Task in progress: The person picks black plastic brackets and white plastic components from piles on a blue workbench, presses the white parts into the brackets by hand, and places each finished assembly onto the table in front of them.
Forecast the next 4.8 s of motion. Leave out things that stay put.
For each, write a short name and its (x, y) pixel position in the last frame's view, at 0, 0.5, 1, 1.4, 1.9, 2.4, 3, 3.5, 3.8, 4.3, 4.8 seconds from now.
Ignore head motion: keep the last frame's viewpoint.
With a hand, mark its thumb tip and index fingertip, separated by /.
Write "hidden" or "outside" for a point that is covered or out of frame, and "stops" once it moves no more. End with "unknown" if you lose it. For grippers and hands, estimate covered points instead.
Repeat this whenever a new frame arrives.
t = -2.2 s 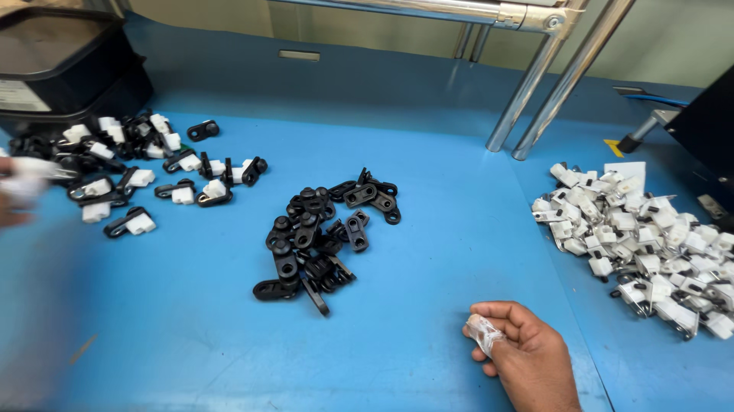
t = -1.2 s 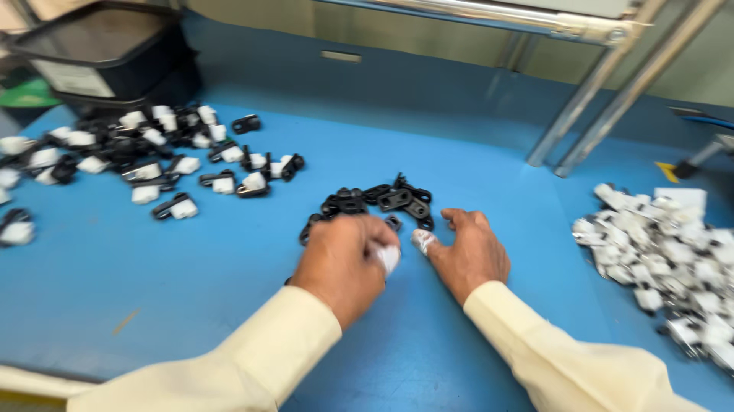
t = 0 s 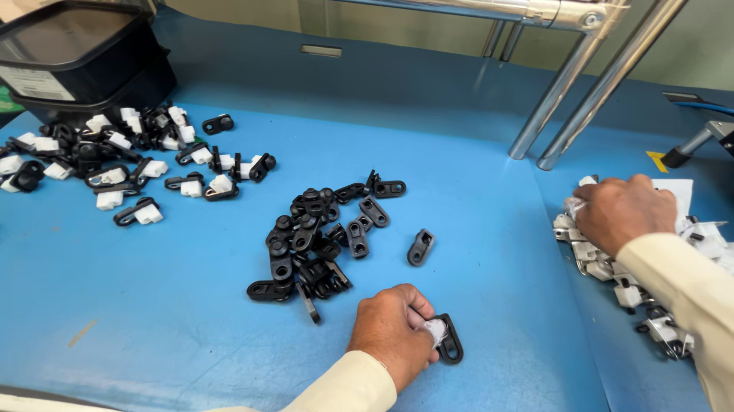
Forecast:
black plastic bracket: (448, 341) (448, 337) (453, 336) (454, 339) (461, 336) (500, 341) (495, 347) (498, 346) (494, 336) (492, 333) (503, 350)
white plastic component: hidden (559, 208) (511, 276) (510, 277) (518, 295) (535, 322) (528, 342) (532, 330) (537, 332) (539, 331) (544, 330)
left hand: (425, 336)/(429, 320) (424, 330)/(424, 318) (427, 326)/(430, 321) (435, 334)/(435, 323) (450, 331)/(448, 324) (504, 329)/(496, 338) (514, 335)/(510, 330) (516, 347)/(520, 328) (525, 354)/(522, 329) (544, 353)/(528, 332) (543, 348)/(536, 334)
right hand: (589, 214)/(577, 198) (578, 201)/(571, 198) (539, 309)/(537, 284) (525, 285)/(521, 268) (520, 309)/(527, 282) (542, 334)/(540, 308) (544, 359)/(538, 322) (542, 344)/(538, 311) (557, 340)/(538, 317) (564, 341)/(540, 323) (566, 336)/(547, 320)

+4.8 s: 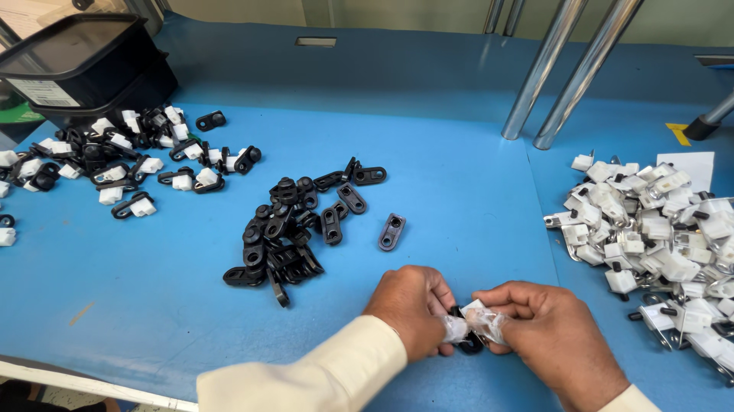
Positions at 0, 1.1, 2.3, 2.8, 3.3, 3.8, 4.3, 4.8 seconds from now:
black plastic bracket: (467, 335) (464, 335) (455, 345) (451, 348) (444, 352) (439, 356) (442, 355) (441, 345)
white plastic component: (473, 311) (469, 315) (460, 316) (459, 322) (456, 326) (451, 326) (452, 322) (450, 317)
left hand: (453, 328)/(450, 315) (453, 342)/(454, 316) (432, 332)/(435, 317) (435, 340)/(425, 331) (424, 339)/(423, 315) (412, 348)/(418, 332) (421, 335)/(416, 328) (415, 320)/(417, 326)
right hand: (492, 318)/(478, 302) (481, 331)/(480, 299) (482, 337)/(464, 299) (466, 341)/(469, 300) (472, 351)/(470, 307) (471, 355)/(463, 301) (468, 346)/(464, 304) (462, 335)/(464, 302)

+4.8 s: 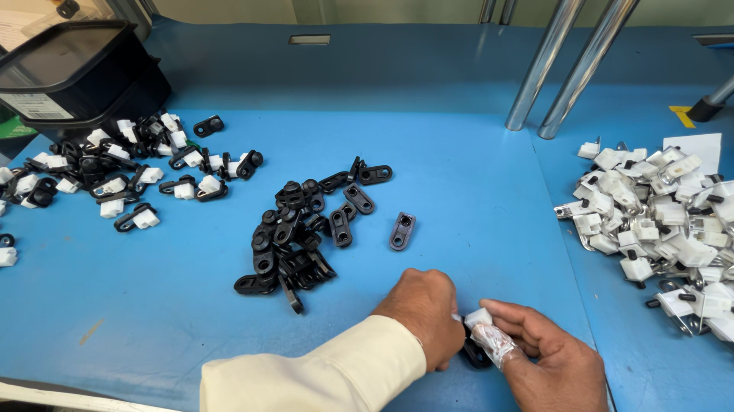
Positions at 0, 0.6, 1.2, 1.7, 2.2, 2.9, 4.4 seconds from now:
black plastic bracket: (474, 351) (477, 360) (466, 357) (466, 355) (469, 356) (455, 340) (448, 335)
white plastic component: (477, 319) (479, 325) (480, 325) (475, 332) (469, 324) (466, 325) (453, 319)
left hand: (446, 327)/(447, 332) (444, 336)/(450, 334) (447, 323)/(448, 328) (444, 324)/(449, 327) (447, 331)/(447, 320) (449, 349)/(452, 320) (426, 332)/(432, 328)
right hand: (492, 338)/(491, 303) (502, 348)/(490, 309) (497, 345)/(492, 312) (492, 350)/(484, 318) (485, 337)/(477, 310) (479, 338)/(477, 317) (464, 326)/(459, 310)

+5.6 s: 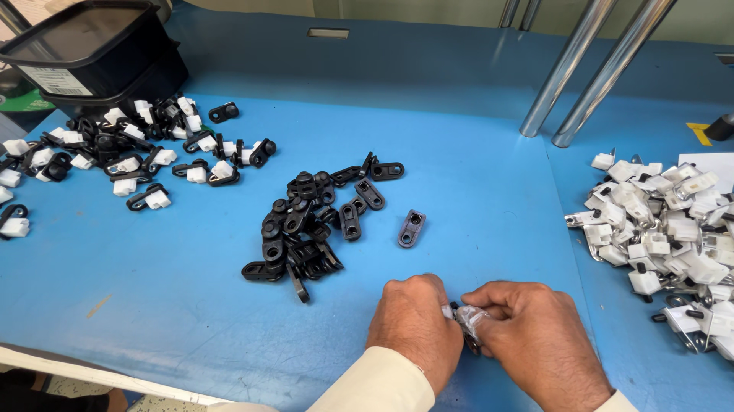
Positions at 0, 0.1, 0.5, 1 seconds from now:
left hand: (442, 322)/(442, 312) (440, 320)/(443, 314) (433, 340)/(442, 332) (439, 344)/(441, 334)
right hand: (473, 319)/(470, 307) (470, 317)/(470, 306) (476, 307)/(462, 304) (477, 303)/(465, 303)

